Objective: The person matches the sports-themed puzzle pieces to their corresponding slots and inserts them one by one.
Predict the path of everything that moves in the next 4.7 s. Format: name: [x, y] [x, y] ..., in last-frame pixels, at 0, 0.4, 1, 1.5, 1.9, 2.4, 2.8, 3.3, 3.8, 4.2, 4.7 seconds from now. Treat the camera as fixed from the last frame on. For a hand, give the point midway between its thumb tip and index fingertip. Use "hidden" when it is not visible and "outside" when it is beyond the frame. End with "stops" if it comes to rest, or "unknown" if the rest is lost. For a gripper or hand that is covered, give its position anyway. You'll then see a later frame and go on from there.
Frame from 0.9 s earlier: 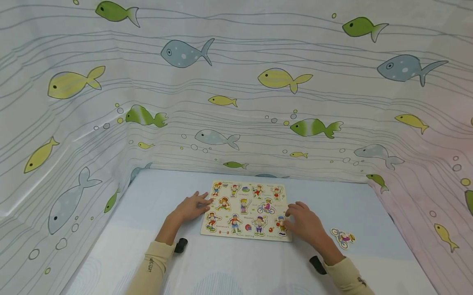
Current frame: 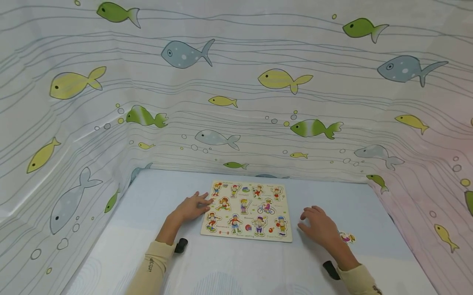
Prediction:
girl on bicycle puzzle piece: [344, 238] [344, 238] [344, 238] [344, 238] [344, 238] [344, 238] [342, 238] [338, 233] [327, 225] [317, 221] [308, 215]
right hand: [297, 226] [306, 227] [321, 229] [329, 232] [335, 233] [341, 237] [342, 240] [339, 236] [327, 229] [316, 225] [307, 220]

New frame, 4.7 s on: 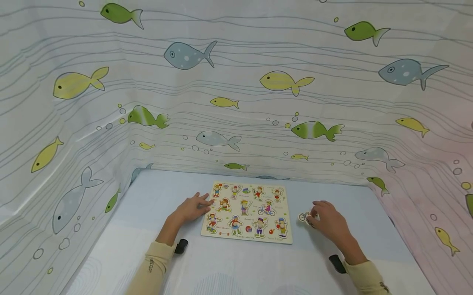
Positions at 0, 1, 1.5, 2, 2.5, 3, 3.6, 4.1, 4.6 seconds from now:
girl on bicycle puzzle piece: [308, 217] [294, 213] [286, 209] [278, 208] [270, 208] [267, 209] stops
right hand: [307, 222] [291, 217] [283, 214] [276, 211] [269, 210] [264, 211] stops

